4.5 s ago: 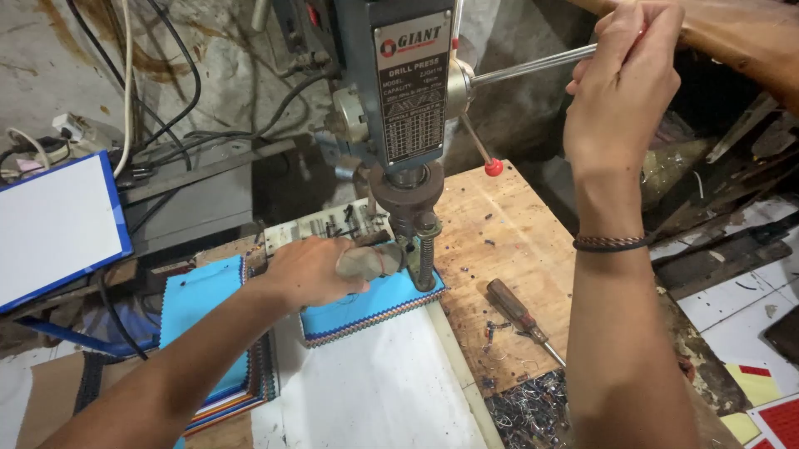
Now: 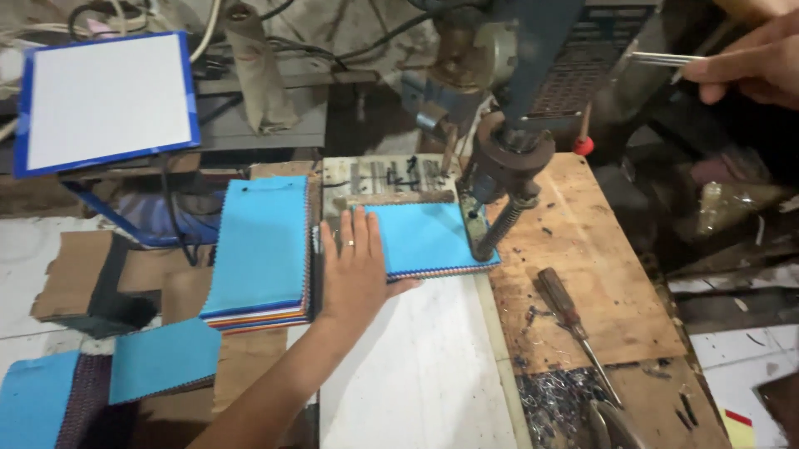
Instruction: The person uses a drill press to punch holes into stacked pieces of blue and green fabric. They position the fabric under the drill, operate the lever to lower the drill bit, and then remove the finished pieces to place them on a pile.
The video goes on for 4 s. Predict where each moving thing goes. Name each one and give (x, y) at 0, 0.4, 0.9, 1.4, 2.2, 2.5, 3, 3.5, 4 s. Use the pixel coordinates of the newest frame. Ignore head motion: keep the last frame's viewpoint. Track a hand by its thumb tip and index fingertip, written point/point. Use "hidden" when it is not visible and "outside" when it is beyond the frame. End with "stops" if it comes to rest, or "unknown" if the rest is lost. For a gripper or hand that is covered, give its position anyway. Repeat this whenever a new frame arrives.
chrome drill press lever with red knobs: (680, 60) (672, 66) (670, 71) (669, 72) (669, 74) (670, 75) (670, 78) (669, 81) (676, 86)
right hand: (686, 67)/(714, 99) (677, 68)/(708, 108) (676, 67)/(704, 119) (676, 66)/(706, 119) (678, 67)/(699, 118) (679, 65)/(703, 124) (679, 68)/(699, 127) (680, 71)/(697, 127) (703, 58)/(697, 127)

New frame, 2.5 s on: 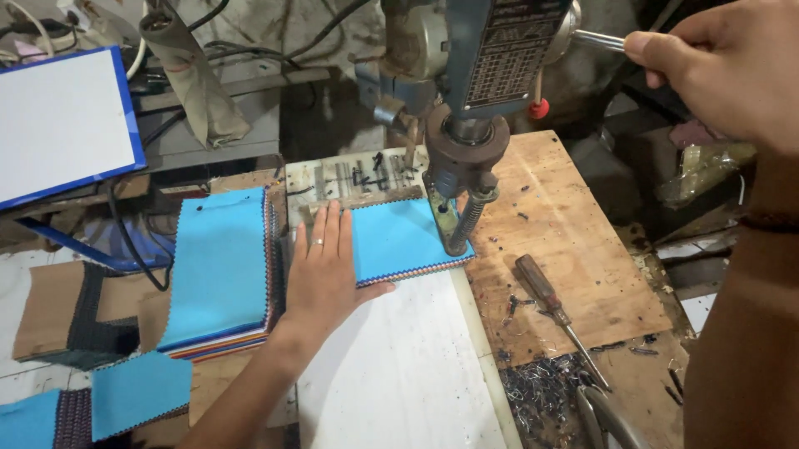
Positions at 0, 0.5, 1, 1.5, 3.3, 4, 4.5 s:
chrome drill press lever with red knobs: (619, 44) (620, 47) (620, 50) (627, 55) (639, 59) (630, 62) (629, 63)
right hand: (627, 31)/(658, 93) (628, 35)/(654, 97) (630, 38)/(652, 96) (651, 21)/(652, 96) (656, 61)/(662, 40) (675, 27)/(661, 95) (674, 28)/(660, 104)

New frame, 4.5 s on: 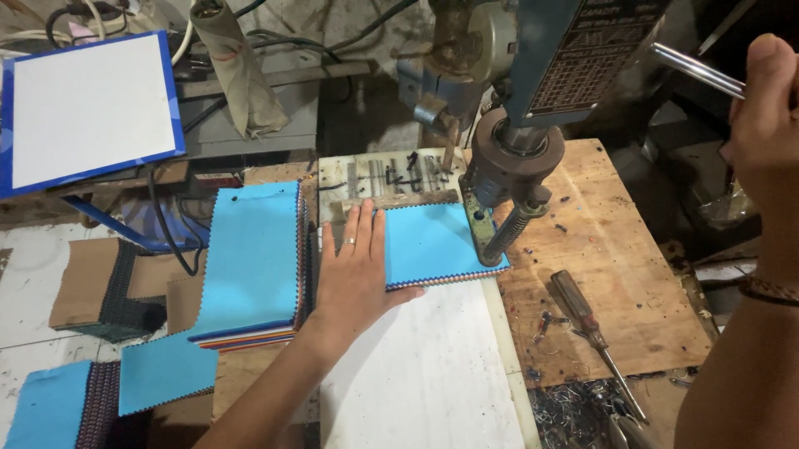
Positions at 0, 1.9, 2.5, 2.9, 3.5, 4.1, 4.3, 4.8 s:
chrome drill press lever with red knobs: (709, 75) (706, 80) (692, 70) (713, 63) (692, 59) (685, 69) stops
right hand: (768, 39)/(741, 122) (755, 52)/(756, 124) (705, 53)/(729, 142) (656, 84)/(722, 140) (689, 61)/(759, 117) (694, 69)/(731, 137) (695, 69)/(735, 139) (692, 77)/(725, 138)

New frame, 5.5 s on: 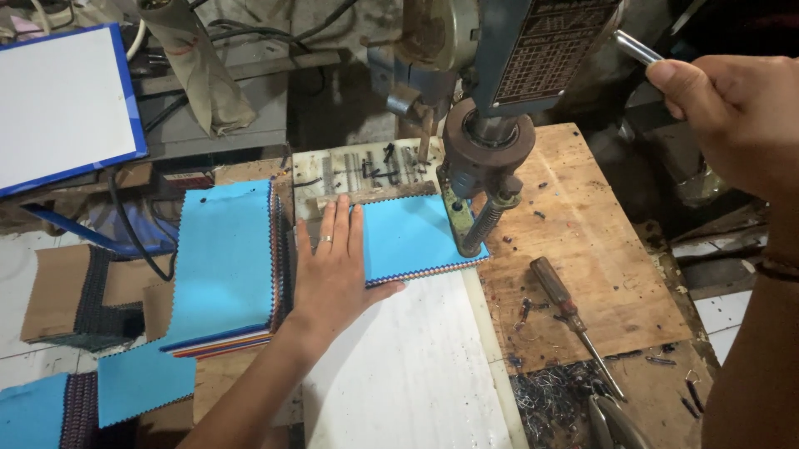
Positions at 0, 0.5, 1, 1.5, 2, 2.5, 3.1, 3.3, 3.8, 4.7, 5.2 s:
chrome drill press lever with red knobs: (648, 55) (647, 57) (647, 58) (648, 59) (648, 61) (648, 61) (645, 65) (643, 66) (640, 71) (653, 82) (657, 73)
right hand: (660, 60)/(694, 130) (664, 64)/(696, 131) (662, 64)/(698, 134) (661, 67)/(698, 139) (664, 67)/(696, 139) (666, 70)/(688, 135) (661, 72)/(713, 142) (658, 76)/(707, 146) (654, 89)/(682, 140) (640, 106)/(699, 138) (629, 94)/(700, 146)

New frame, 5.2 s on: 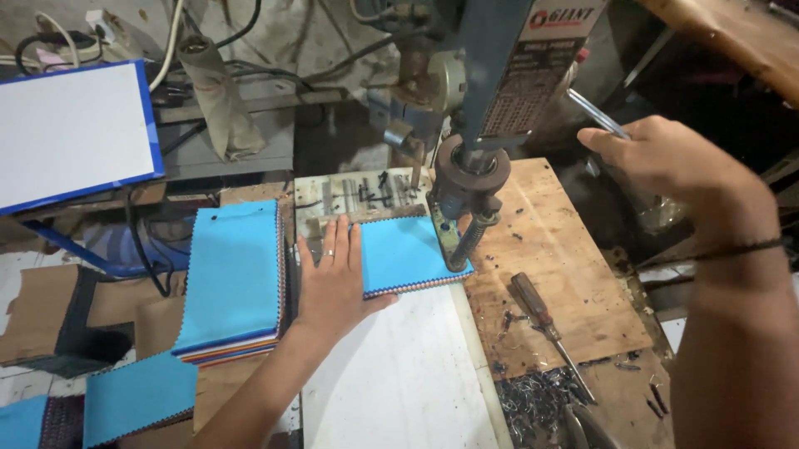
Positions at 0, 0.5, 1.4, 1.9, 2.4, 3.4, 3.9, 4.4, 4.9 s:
chrome drill press lever with red knobs: (601, 117) (606, 113) (596, 109) (592, 113) (595, 121) (579, 120) stops
right hand: (580, 132)/(635, 173) (605, 177)/(612, 197) (571, 133)/(632, 156) (587, 137)/(632, 162) (573, 131)/(632, 170) (573, 129)/(617, 168) (570, 134)/(608, 171) (571, 133)/(606, 173) (569, 132)/(601, 173)

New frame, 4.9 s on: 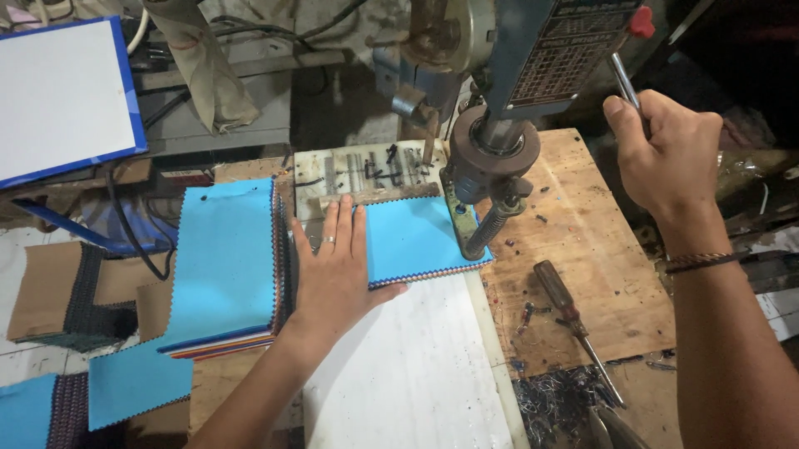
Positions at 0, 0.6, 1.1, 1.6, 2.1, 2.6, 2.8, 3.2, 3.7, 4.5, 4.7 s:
chrome drill press lever with red knobs: (627, 86) (624, 87) (623, 93) (615, 90) (617, 89) (614, 90) (614, 90) (612, 90) stops
right hand: (617, 97)/(654, 149) (614, 96)/(652, 151) (611, 91)/(633, 136) (592, 82)/(613, 71) (595, 80)/(600, 120) (593, 80)/(586, 116) (593, 80)/(586, 117) (593, 79)/(583, 122) (594, 77)/(582, 126) (602, 88)/(582, 131) (602, 86)/(581, 132)

